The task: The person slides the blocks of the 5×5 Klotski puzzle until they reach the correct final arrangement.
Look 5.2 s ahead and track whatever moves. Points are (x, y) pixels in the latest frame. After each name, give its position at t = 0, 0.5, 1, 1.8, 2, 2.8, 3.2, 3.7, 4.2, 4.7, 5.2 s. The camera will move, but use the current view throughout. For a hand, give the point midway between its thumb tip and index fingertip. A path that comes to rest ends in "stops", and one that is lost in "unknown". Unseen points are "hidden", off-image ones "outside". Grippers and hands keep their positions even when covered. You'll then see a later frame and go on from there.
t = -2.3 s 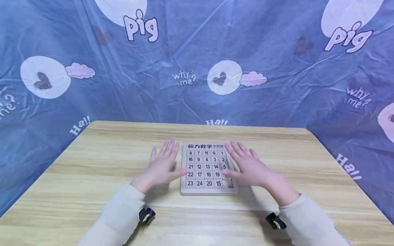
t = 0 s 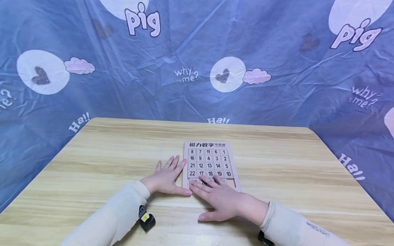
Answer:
number tile 22: (192, 174) (192, 174) (192, 174) (192, 174) (192, 175) (192, 180) stops
number tile 21: (192, 165) (192, 165) (192, 165) (192, 165) (192, 165) (192, 171) stops
number tile 7: (200, 152) (200, 152) (200, 152) (200, 152) (200, 152) (200, 152) (200, 152) (200, 152) (196, 151) (191, 151) (191, 151)
number tile 11: (208, 152) (208, 152) (208, 152) (208, 152) (208, 152) (208, 152) (208, 152) (208, 152) (204, 151) (199, 151) (199, 151)
number tile 6: (216, 152) (216, 152) (216, 152) (216, 152) (216, 152) (216, 152) (216, 152) (216, 152) (211, 151) (206, 151) (206, 151)
number tile 1: (224, 152) (224, 152) (224, 152) (224, 152) (224, 152) (224, 152) (224, 152) (223, 152) (219, 151) (214, 151) (214, 151)

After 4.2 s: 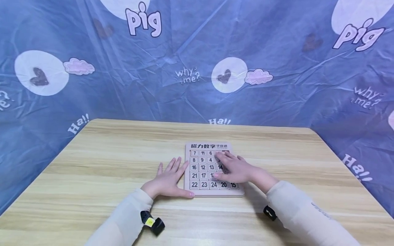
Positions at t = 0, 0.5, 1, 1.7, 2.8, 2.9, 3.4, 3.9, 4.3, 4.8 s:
number tile 15: (233, 185) (233, 185) (232, 184) (230, 175) stops
number tile 2: (227, 160) (227, 160) (227, 160) (225, 152) stops
number tile 5: (229, 167) (229, 167) (229, 167) (227, 159) stops
number tile 10: (231, 175) (231, 175) (231, 175) (228, 166) hidden hidden hidden (228, 166) stops

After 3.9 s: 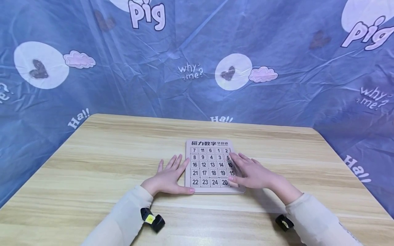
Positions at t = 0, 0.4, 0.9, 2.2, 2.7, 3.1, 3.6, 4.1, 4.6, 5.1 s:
number tile 23: (205, 182) (205, 182) (205, 182) (205, 182) (205, 182) (214, 182) stops
number tile 22: (195, 182) (195, 182) (195, 182) (195, 182) (200, 183) (204, 183) stops
number tile 21: (195, 173) (195, 173) (195, 173) (195, 173) (195, 173) (195, 173) (195, 173) (195, 177) (196, 182) (195, 182)
number tile 16: (195, 165) (195, 165) (195, 165) (195, 165) (195, 165) (195, 165) (195, 165) (195, 169) (195, 173) (195, 173)
number tile 8: (195, 157) (195, 157) (195, 157) (195, 157) (195, 157) (195, 157) (195, 157) (195, 161) (195, 166) (195, 165)

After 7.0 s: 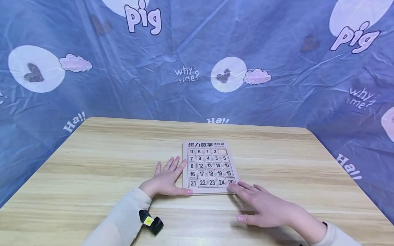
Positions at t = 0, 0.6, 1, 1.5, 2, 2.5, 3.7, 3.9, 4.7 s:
number tile 20: (231, 182) (231, 182) (231, 182) (231, 182) (231, 182) (231, 182) (228, 173) stops
right hand: (237, 203) (236, 203) (235, 199) (232, 187) (236, 199) (237, 206) (233, 191) (233, 185) (225, 159)

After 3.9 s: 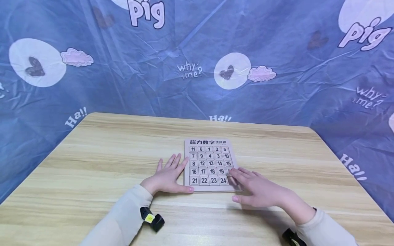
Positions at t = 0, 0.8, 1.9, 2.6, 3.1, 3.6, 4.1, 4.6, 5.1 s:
number tile 23: (214, 180) (214, 180) (214, 180) (214, 180) (214, 180) (223, 181) (216, 181) stops
number tile 24: (223, 180) (223, 180) hidden (233, 180) (232, 181) (232, 181) (225, 181) stops
number tile 22: (204, 180) (204, 180) (204, 180) (204, 180) (204, 180) (214, 181) (206, 181) stops
number tile 21: (195, 180) (195, 180) (195, 180) (204, 180) (204, 181) (204, 181) (196, 181) stops
right hand: (235, 184) (228, 158) (197, 196) (206, 197) (235, 194) (239, 199) (233, 206) (229, 164) (226, 160)

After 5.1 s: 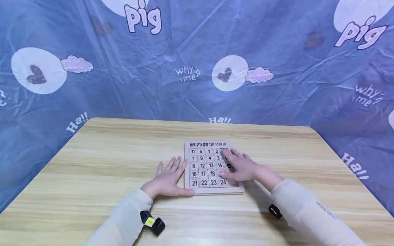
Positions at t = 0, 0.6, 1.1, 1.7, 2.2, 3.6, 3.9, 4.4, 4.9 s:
number tile 15: (229, 166) (230, 174) (230, 174) hidden hidden hidden hidden hidden hidden
number tile 11: (193, 152) (193, 152) (193, 152) (193, 152) hidden (201, 152) (201, 152) (198, 152) (195, 152)
right hand: (225, 162) (228, 169) (232, 160) (196, 163) unknown

